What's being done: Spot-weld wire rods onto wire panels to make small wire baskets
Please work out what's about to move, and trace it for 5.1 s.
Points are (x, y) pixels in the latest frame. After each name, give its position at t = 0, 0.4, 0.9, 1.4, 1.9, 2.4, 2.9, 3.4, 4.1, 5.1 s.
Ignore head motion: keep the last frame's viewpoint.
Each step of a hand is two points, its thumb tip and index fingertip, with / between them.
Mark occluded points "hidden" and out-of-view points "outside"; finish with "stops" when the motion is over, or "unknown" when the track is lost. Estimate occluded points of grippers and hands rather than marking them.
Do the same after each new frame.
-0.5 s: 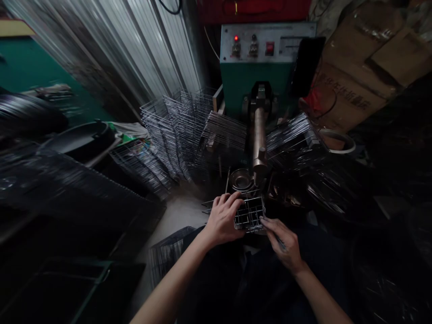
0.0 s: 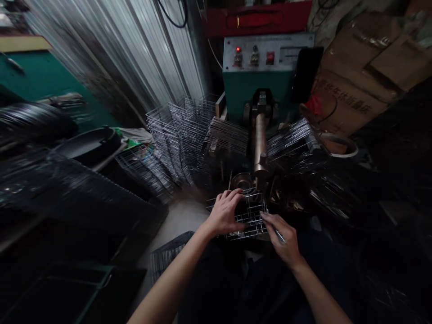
small wire basket: (242, 214) (241, 211) (245, 206) (244, 200) (244, 196) (242, 194) (240, 194) (241, 199) (276, 224) (284, 215)
bunch of short wire rods: (277, 232) (274, 225) (273, 210) (271, 200) (273, 198) (287, 214) (335, 248) (375, 290) (291, 238) (279, 242)
left hand: (245, 227)/(246, 200) (244, 222)/(244, 197) (246, 209)/(245, 187) (246, 202)/(244, 182) (245, 197)/(243, 177) (228, 210)/(219, 174) (224, 212)/(215, 187) (226, 218)/(217, 193) (256, 240)/(247, 200) (267, 232)/(259, 207)
right hand: (267, 224)/(260, 216) (265, 219)/(258, 210) (264, 204)/(258, 200) (264, 197)/(263, 197) (264, 193)/(263, 196) (282, 215)/(279, 213) (328, 246)/(323, 244) (358, 277)/(347, 267) (290, 245)/(284, 239) (275, 233)/(260, 226)

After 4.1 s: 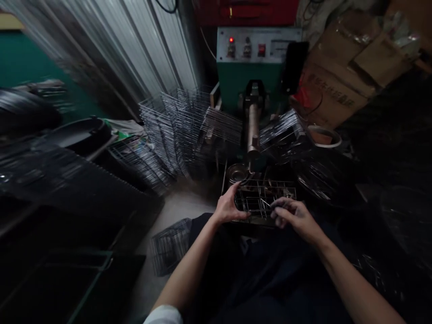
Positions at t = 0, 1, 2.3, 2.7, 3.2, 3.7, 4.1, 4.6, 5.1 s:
small wire basket: (265, 201) (272, 191) (266, 185) (262, 186) (260, 179) (258, 176) (257, 174) (259, 180) (244, 191)
bunch of short wire rods: (275, 206) (266, 212) (264, 201) (264, 200) (260, 189) (263, 178) (261, 177) (280, 186) (276, 211)
left hand: (248, 214)/(240, 182) (257, 207)/(250, 187) (254, 198)/(248, 179) (252, 196)/(247, 178) (250, 188)/(245, 172) (248, 181)/(243, 165) (248, 179)/(243, 163) (243, 200)/(233, 183) (228, 210)/(217, 189)
right hand: (275, 210)/(271, 208) (264, 206)/(251, 199) (260, 194)/(249, 190) (258, 192)/(250, 190) (255, 182)/(251, 182) (256, 174)/(256, 176) (256, 173)/(256, 176) (274, 187)/(275, 185) (268, 200)/(271, 201)

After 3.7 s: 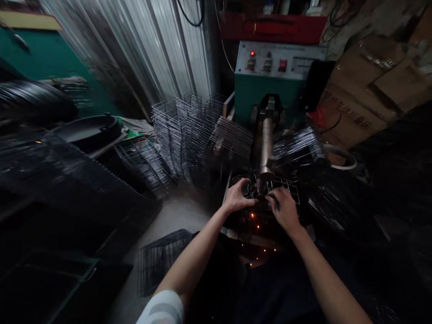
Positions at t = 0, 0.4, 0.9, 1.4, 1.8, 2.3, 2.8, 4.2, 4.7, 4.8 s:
small wire basket: (269, 197) (267, 195) (267, 199) (251, 212) (244, 214) (279, 219) (282, 213) (270, 204) (267, 196) (266, 195)
bunch of short wire rods: (275, 202) (273, 200) (294, 215) (292, 251) (281, 256) (269, 241) (278, 238) (273, 213) (274, 200) (273, 198)
left hand: (256, 201)/(252, 182) (256, 199)/(252, 180) (247, 220)/(238, 198) (231, 234)/(221, 206) (226, 229)/(218, 198) (259, 235)/(251, 197) (263, 228)/(255, 193) (259, 210)/(251, 181) (258, 200)/(250, 173) (258, 201)/(251, 173)
right hand: (267, 196)/(267, 198) (267, 194)/(267, 197) (287, 215)/(288, 211) (283, 234)/(285, 233) (289, 261)/(271, 249) (266, 234)/(256, 226) (270, 226)/(260, 221) (266, 204)/(261, 202) (266, 194)/(266, 197) (265, 194)/(265, 197)

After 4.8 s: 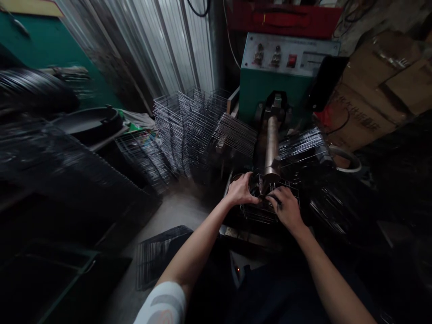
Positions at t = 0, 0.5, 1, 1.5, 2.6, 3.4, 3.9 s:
small wire basket: (269, 196) (260, 203) (252, 208) (272, 233) (285, 215) (281, 208) (274, 201)
bunch of short wire rods: (276, 201) (296, 209) (281, 233) (272, 251) (279, 235) (276, 223) (275, 210)
right hand: (268, 196)/(268, 199) (289, 208)/(286, 205) (284, 240)/(279, 232) (261, 246)/(254, 243) (272, 225)/(263, 219) (270, 214)/(261, 208) (268, 204)/(267, 198)

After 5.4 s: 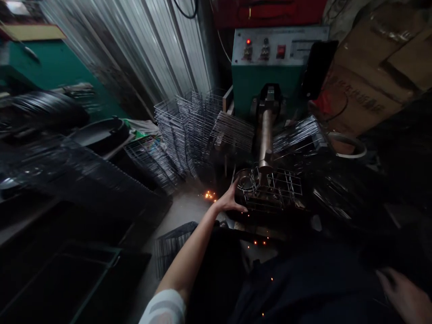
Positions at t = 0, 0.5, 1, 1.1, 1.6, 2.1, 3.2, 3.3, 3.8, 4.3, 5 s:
small wire basket: (269, 189) (264, 188) (265, 186) (266, 184) (271, 183) (275, 193) (264, 205) (265, 202) (263, 199) (261, 188) (259, 183)
bunch of short wire rods: hidden hidden hidden hidden (385, 283) hidden (277, 221) (277, 218) (276, 213) (278, 201) (277, 193)
left hand: (247, 211)/(241, 175) (247, 204)/(234, 179) (259, 203)/(240, 177) (260, 202)/(241, 175) (264, 196)/(254, 173) (260, 204)/(253, 175) (245, 225)/(238, 190) (246, 222)/(238, 188) (245, 215)/(236, 184) (243, 204)/(237, 175) (242, 194)/(236, 166)

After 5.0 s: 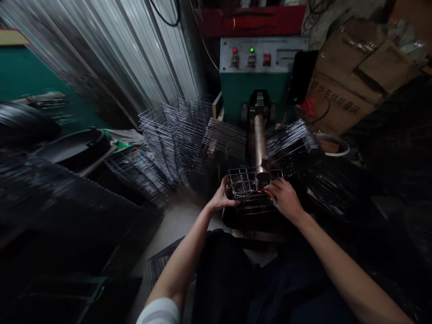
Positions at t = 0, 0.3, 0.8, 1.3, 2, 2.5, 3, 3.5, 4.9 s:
small wire basket: (255, 189) (256, 190) (258, 230) (266, 214) (264, 206) (260, 198) (256, 189) (255, 191) (264, 207)
bunch of short wire rods: (274, 198) (288, 202) (288, 231) (275, 233) (275, 223) (273, 211) (273, 197) (292, 205) (275, 223)
left hand: (239, 203)/(230, 174) (240, 211)/(232, 183) (249, 236)/(245, 199) (258, 229)/(252, 194) (259, 218)/(250, 188) (258, 206)/(247, 178) (253, 194)/(243, 163) (239, 213)/(228, 186) (260, 220)/(253, 191)
right hand: (268, 190)/(264, 190) (281, 200)/(279, 198) (289, 228)/(285, 229) (271, 228)/(260, 219) (272, 217)/(260, 210) (267, 202)/(266, 203) (269, 191)/(268, 192) (285, 210)/(292, 211) (274, 219)/(261, 212)

